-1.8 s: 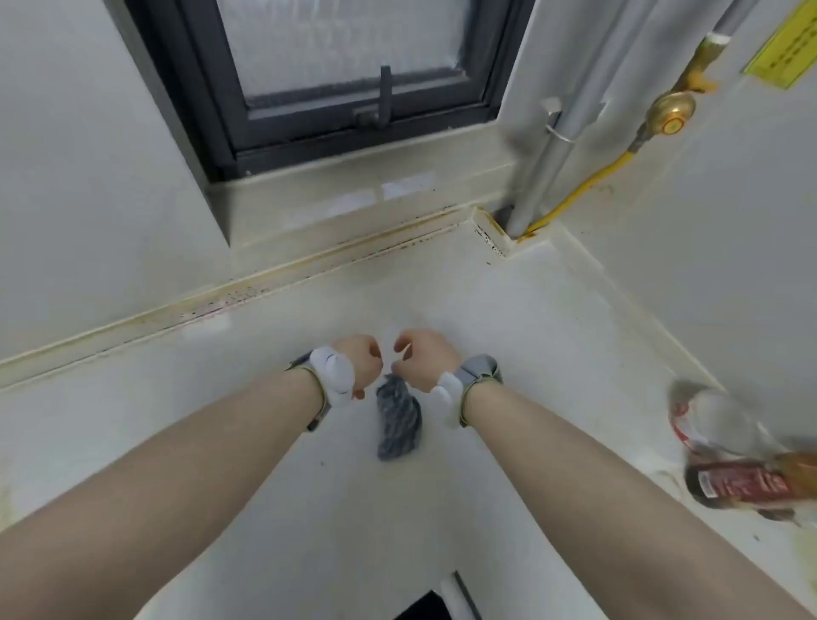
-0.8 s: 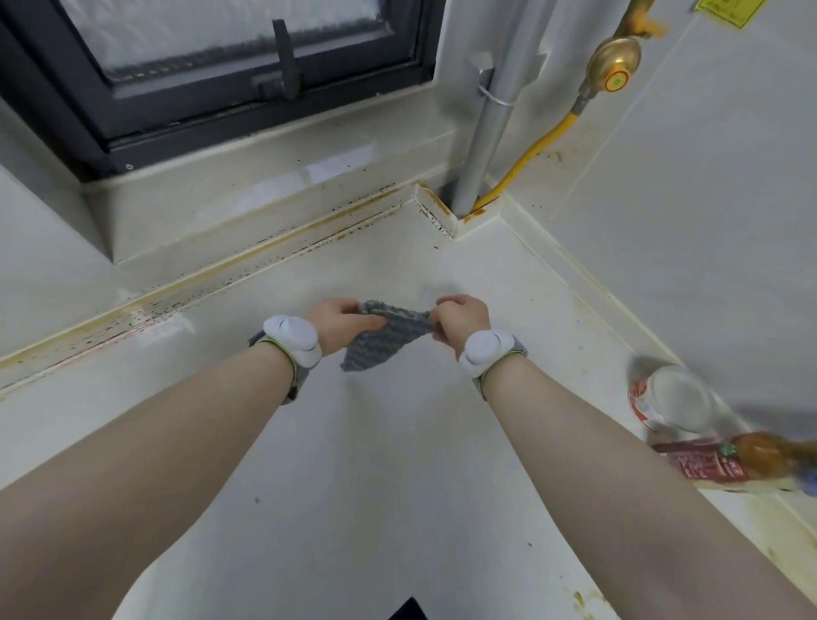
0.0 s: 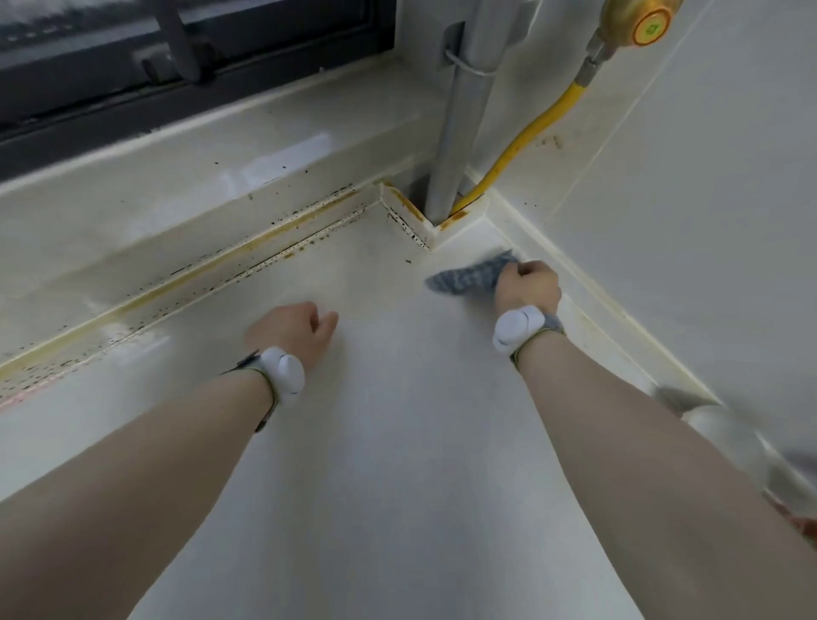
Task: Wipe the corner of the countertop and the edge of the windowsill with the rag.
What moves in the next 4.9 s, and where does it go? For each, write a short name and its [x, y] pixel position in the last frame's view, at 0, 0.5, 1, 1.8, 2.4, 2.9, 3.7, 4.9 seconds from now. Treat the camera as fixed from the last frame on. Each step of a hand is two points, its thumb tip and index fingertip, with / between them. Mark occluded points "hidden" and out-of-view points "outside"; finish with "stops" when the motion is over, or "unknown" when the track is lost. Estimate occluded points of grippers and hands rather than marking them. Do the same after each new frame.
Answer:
blue-gray patterned rag: [472, 275] [474, 223] [430, 260] [465, 233] [449, 254] [451, 261] [456, 226] [448, 241]
left hand: [331, 309]/[311, 334] [317, 303]/[301, 325] [325, 301]/[307, 322] [312, 301]/[306, 304] [320, 297]/[305, 311] stops
right hand: [515, 264]/[510, 277] [466, 223]/[462, 233] [446, 247]/[463, 245] [473, 233]/[485, 230] [461, 263]/[466, 246] [460, 271]/[469, 242] [474, 219]/[470, 230] [454, 240]/[452, 248]

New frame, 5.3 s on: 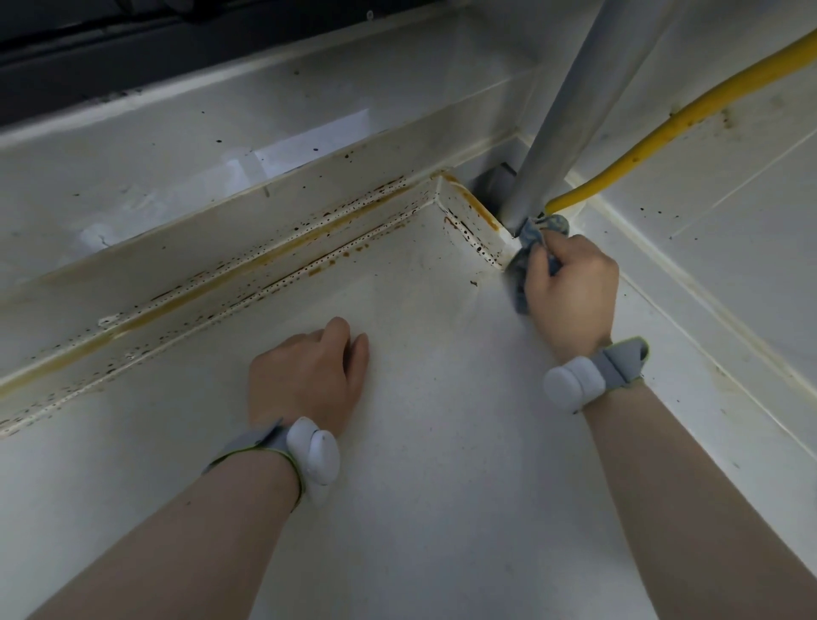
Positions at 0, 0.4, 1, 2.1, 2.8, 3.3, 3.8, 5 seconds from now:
blue-gray patterned rag: [531, 253] [550, 232] [552, 231] [543, 264] [538, 240] [558, 222] [558, 225] [542, 237]
right hand: [544, 247]/[543, 266] [556, 235]/[552, 244] [555, 251]/[550, 254] [550, 273]/[570, 261] [545, 234]/[555, 237] [576, 215]/[579, 220] [570, 216]/[572, 213] [552, 239]/[555, 246]

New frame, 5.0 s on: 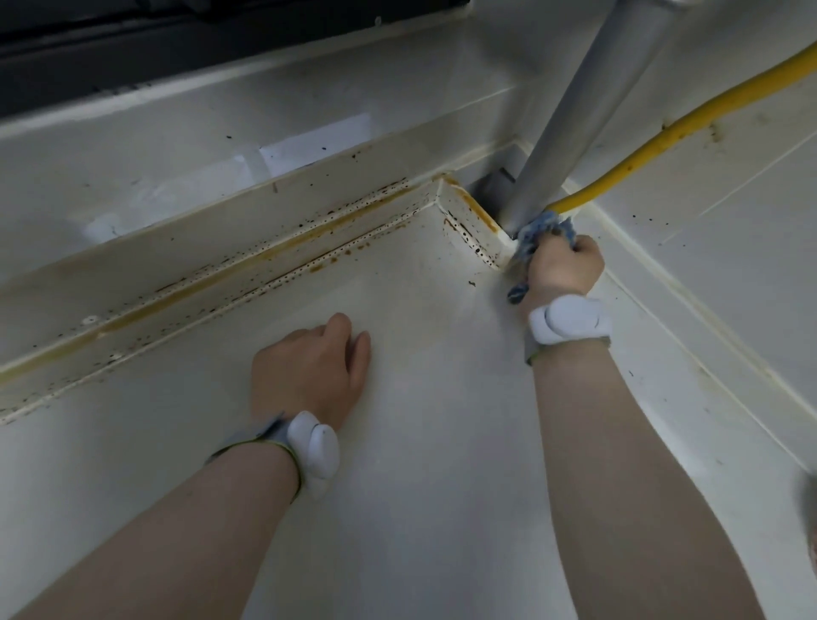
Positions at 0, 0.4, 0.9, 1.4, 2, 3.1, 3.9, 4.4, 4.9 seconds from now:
blue-gray patterned rag: [539, 239] [552, 225] [573, 213] [526, 254] [510, 268] [437, 234] [416, 208] [433, 226] [435, 248]
right hand: [548, 241]/[551, 249] [562, 232]/[557, 231] [562, 248]/[554, 250] [535, 262]/[529, 277] [515, 292]/[519, 280] [457, 251]/[462, 247] [433, 233]/[432, 230] [449, 248]/[444, 246] [460, 262]/[459, 246]

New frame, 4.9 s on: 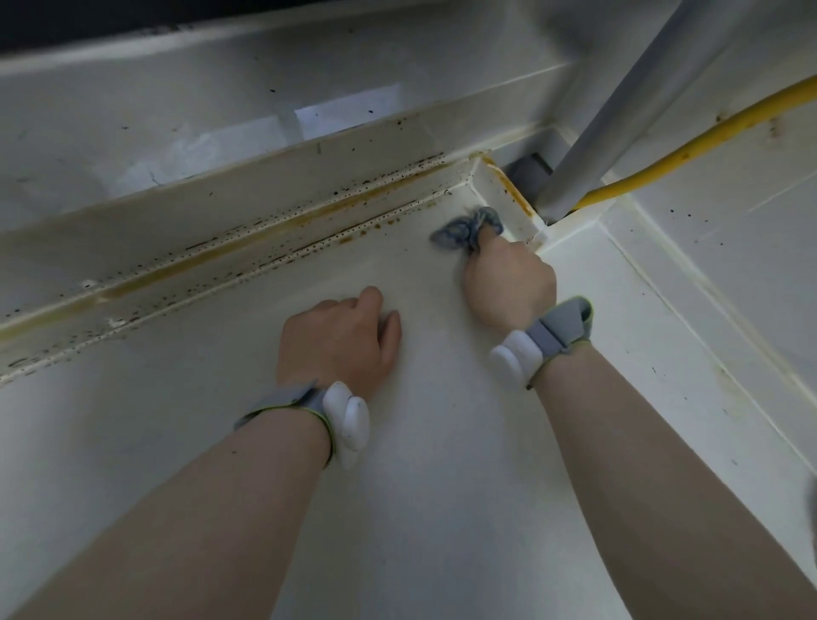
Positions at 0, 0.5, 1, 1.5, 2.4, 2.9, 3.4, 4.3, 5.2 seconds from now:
blue-gray patterned rag: [466, 230] [472, 228] [480, 238] [482, 149] [497, 185] [497, 237] [562, 213] [491, 96] [470, 185]
right hand: [492, 246]/[490, 230] [499, 251]/[499, 234] [507, 257]/[502, 254] [498, 166]/[490, 170] [525, 207]/[519, 213] [519, 249]/[512, 230] [623, 187]/[610, 237] [502, 118]/[503, 117] [505, 207]/[499, 177]

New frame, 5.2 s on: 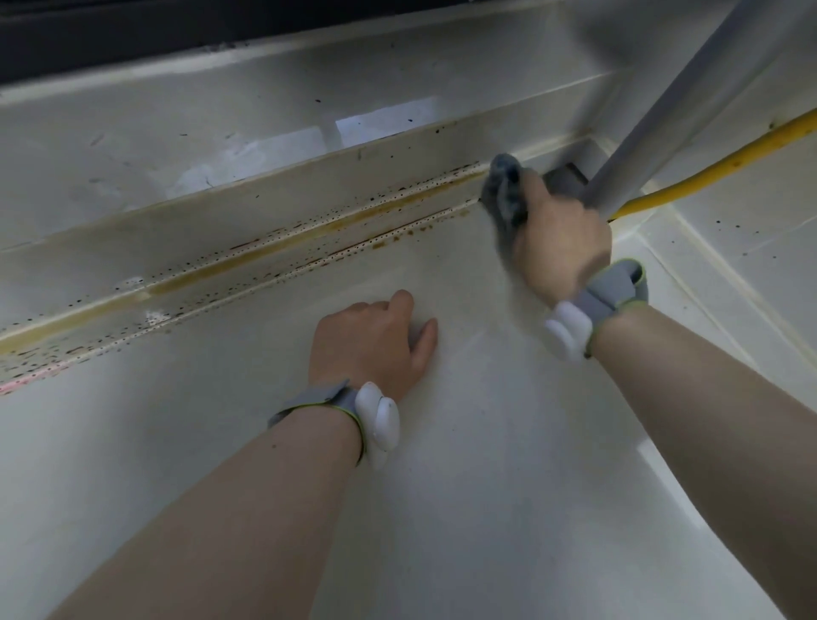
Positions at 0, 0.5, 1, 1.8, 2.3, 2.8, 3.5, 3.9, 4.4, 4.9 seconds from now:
blue-gray patterned rag: [503, 192] [502, 184] [504, 144] [549, 187] [527, 182] [563, 250] [561, 262] [520, 198] [547, 260] [507, 244]
right hand: [539, 214]/[533, 184] [536, 200]/[536, 204] [513, 139]/[523, 146] [542, 234]/[527, 218] [490, 232]/[483, 214] [553, 277]/[527, 247] [549, 296]/[520, 276] [514, 225]/[485, 208] [535, 268]/[525, 245] [498, 257]/[512, 225]

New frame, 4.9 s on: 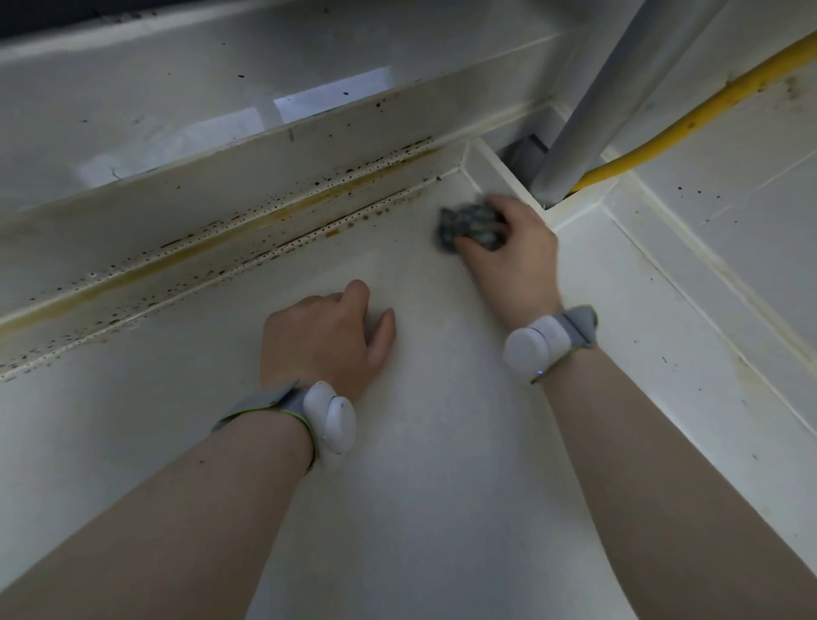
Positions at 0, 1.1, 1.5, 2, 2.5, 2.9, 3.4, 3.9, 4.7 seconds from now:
blue-gray patterned rag: [470, 226] [391, 228] [391, 202] [365, 223] [418, 191] [435, 181] [449, 185] [434, 180] [405, 160]
left hand: [389, 311]/[353, 323] [391, 310]/[355, 320] [387, 325]/[359, 316] [378, 313]/[356, 317] [285, 346]/[258, 367] [252, 371]/[213, 399] stops
right hand: [461, 240]/[474, 206] [392, 226]/[395, 223] [388, 221]/[390, 217] [357, 231]/[379, 254] [423, 198]/[425, 218] [442, 184]/[443, 206] [462, 189]/[464, 199] [451, 187]/[452, 196] [401, 175]/[404, 197]

